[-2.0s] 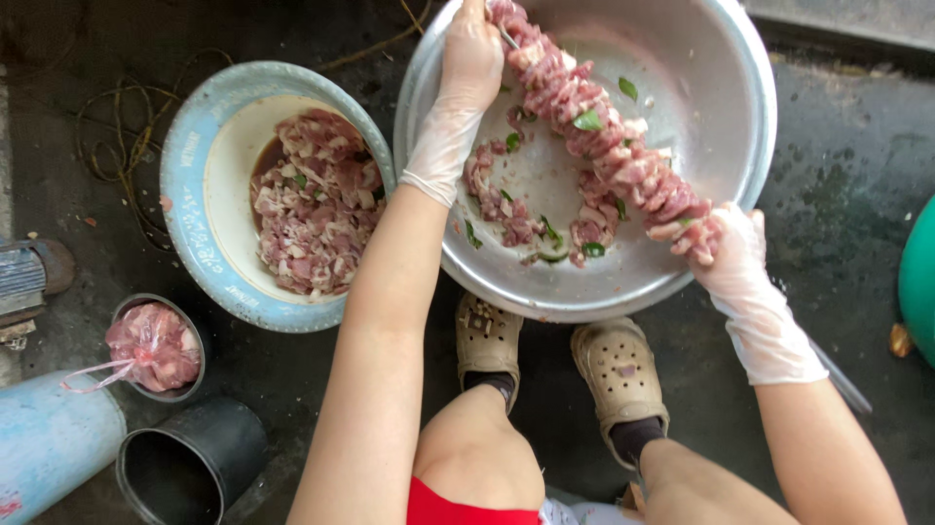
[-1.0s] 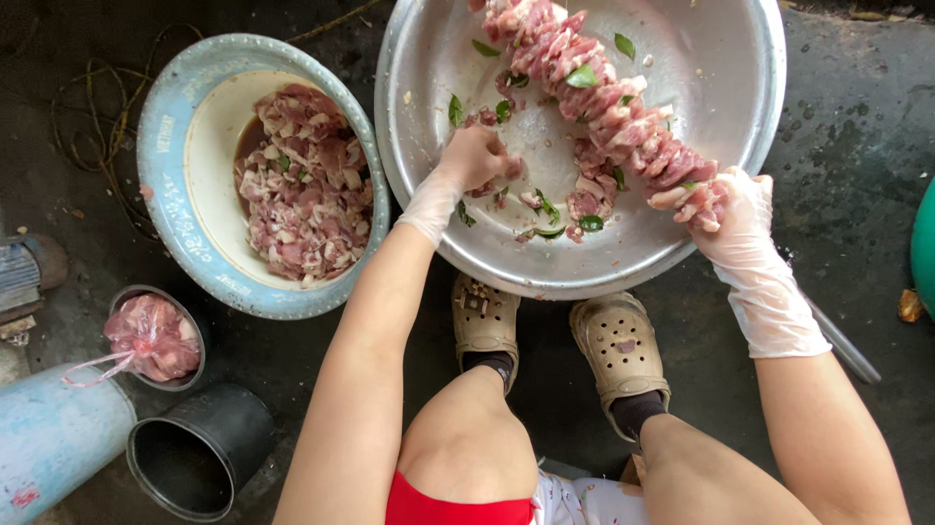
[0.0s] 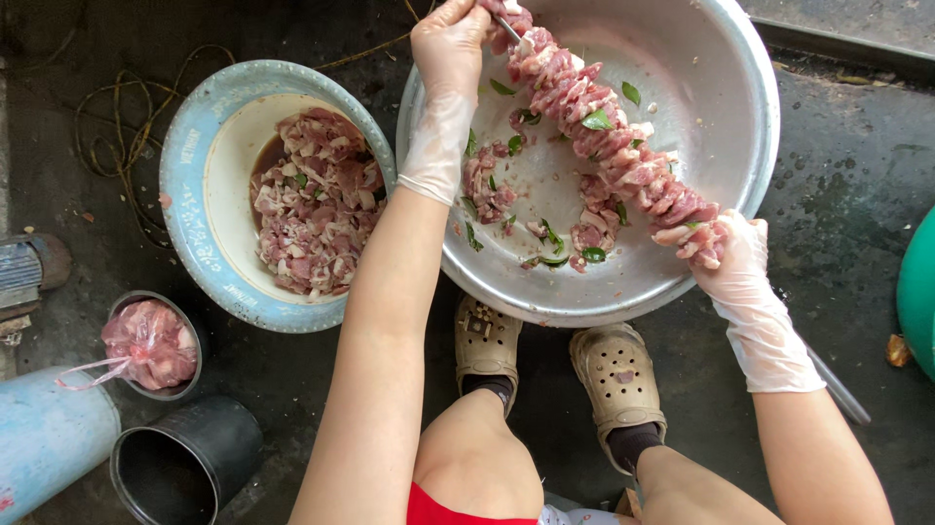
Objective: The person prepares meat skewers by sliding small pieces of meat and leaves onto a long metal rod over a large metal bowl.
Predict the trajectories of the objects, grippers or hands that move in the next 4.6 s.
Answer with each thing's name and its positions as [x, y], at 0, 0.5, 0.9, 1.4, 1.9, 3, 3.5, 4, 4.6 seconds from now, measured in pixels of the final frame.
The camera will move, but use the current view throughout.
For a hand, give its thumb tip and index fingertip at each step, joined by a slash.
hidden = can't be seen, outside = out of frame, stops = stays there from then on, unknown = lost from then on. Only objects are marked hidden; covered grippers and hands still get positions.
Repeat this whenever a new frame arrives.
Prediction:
small piece of raw meat: [489, 15] [516, 47] hidden hidden hidden hidden hidden hidden hidden
small piece of raw meat: hidden hidden [607, 225] [535, 204] [517, 137] [496, 17] [505, 32] hidden hidden
left hand: [487, 7]/outside [495, 83]/[506, 52] [590, 247]/[605, 232] [539, 203]/[545, 195] [512, 130]/[515, 121] [483, 12]/outside [485, 26]/[498, 30] [509, 61]/[510, 51] [497, 50]/[503, 42]
right hand: [693, 233]/[666, 239] [695, 243]/[678, 248] [688, 244]/[668, 245] [688, 247]/[673, 248] [693, 249]/[669, 250] [683, 251]/[680, 248] [685, 253]/[689, 248] [702, 247]/[685, 252] [689, 250]/[688, 251]

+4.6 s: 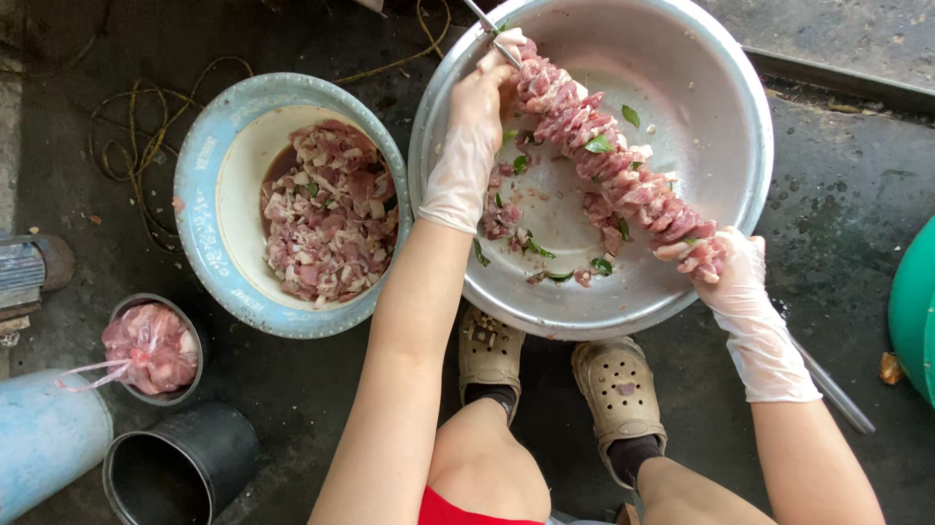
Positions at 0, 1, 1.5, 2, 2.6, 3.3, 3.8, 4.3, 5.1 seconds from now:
small piece of raw meat: hidden hidden [586, 193] [517, 149] [491, 49] [506, 33] [493, 28] [494, 32] [509, 44]
left hand: [511, 61]/[516, 54] [521, 99]/[524, 60] [576, 208]/[579, 208] [511, 142]/[520, 145] [485, 51]/[488, 18] [498, 38]/[506, 17] [487, 29]/[493, 11] [487, 32]/[494, 17] [495, 59]/[507, 33]
right hand: [690, 260]/[688, 261] [694, 259]/[674, 255] [695, 261]/[675, 258] [700, 253]/[675, 255] [693, 259]/[670, 258] [695, 257]/[668, 258] [688, 265]/[687, 266] stops

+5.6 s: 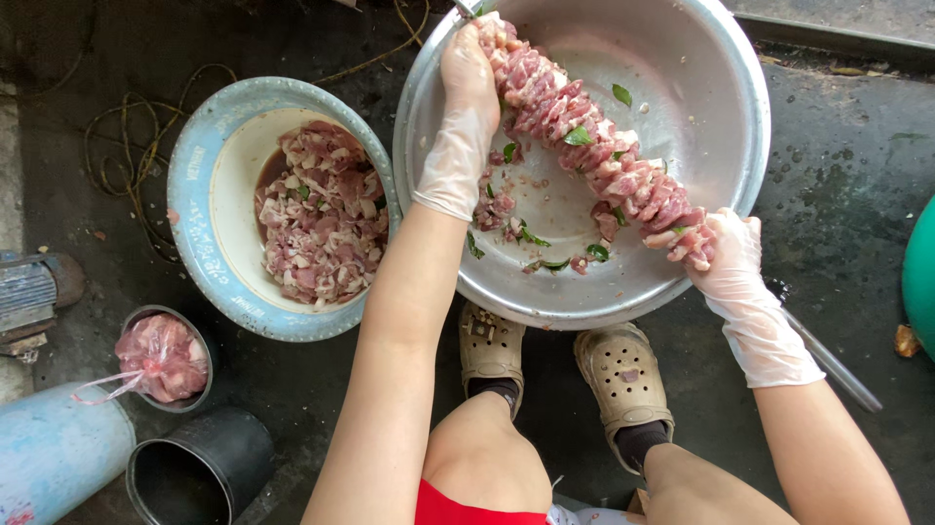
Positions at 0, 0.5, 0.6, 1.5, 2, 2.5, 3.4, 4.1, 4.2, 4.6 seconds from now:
long metal skewer loaded with meat and leaves: [608, 166] [606, 165] [607, 165] [623, 160] [633, 164] [633, 164] [626, 167] stops
small piece of raw meat: hidden hidden hidden hidden hidden [496, 199] [486, 182] [487, 40] [491, 33] [510, 50]
left hand: [472, 31]/[494, 32] [528, 71]/[526, 58] [539, 67]/[537, 61] [580, 75]/[592, 79] [598, 241]/[600, 237] [507, 213]/[507, 213] [491, 164]/[497, 168] [480, 29]/[493, 25] [483, 23]/[495, 27] [494, 41]/[509, 41]
right hand: [680, 252]/[687, 243] [678, 249]/[680, 244] [679, 249]/[677, 247] [691, 243]/[679, 248] [714, 218]/[698, 222] [698, 242]/[675, 238] stops

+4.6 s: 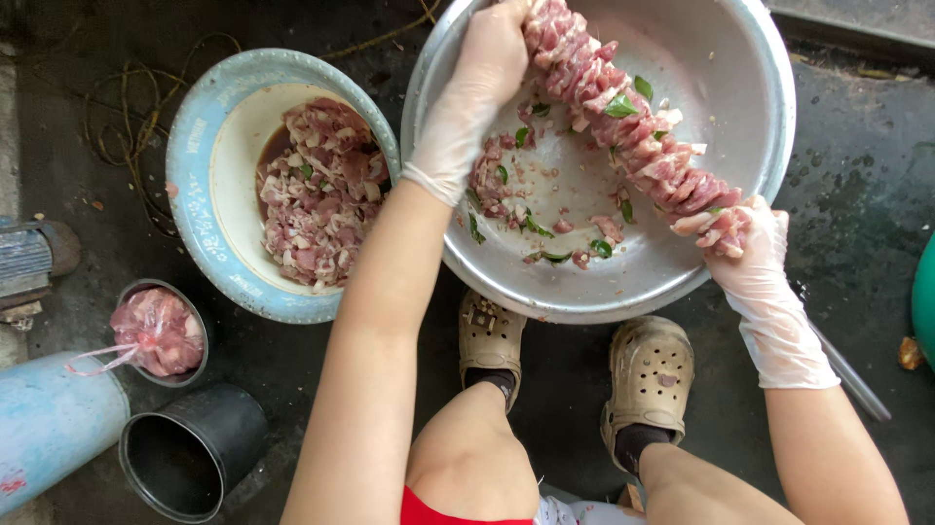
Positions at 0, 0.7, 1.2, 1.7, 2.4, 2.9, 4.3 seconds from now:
small piece of raw meat: hidden [508, 160] [482, 131] [506, 141] outside [531, 41] hidden
left hand: [518, 7]/[534, 8] [507, 177]/[502, 170] [497, 136]/[501, 138] [511, 142]/[514, 138] outside [515, 37]/[523, 23] [493, 73]/[505, 71]
right hand: [711, 234]/[688, 228] [710, 227]/[699, 229] [709, 225]/[708, 223] [711, 226]/[698, 224] [710, 226]/[691, 228] [727, 211]/[708, 216] [722, 219]/[698, 228]

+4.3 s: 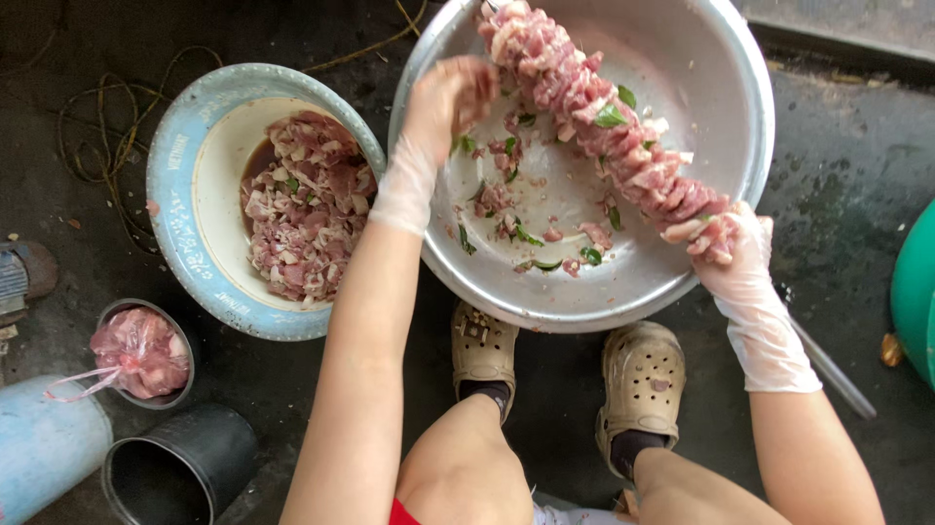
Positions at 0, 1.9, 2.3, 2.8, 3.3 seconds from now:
long metal skewer loaded with meat and leaves: [631, 155] [635, 157] [620, 161] [612, 160] [625, 148]
small piece of raw meat: [476, 96] [499, 55] hidden hidden hidden
left hand: [475, 78]/[486, 76] [492, 26]/[481, 27] [552, 38]/[549, 38] [530, 40]/[573, 55] [591, 66]/[600, 90]
right hand: [701, 214]/[679, 223] [699, 206]/[678, 209] [706, 207]/[683, 199] [678, 235]/[651, 236] [689, 220]/[674, 225]

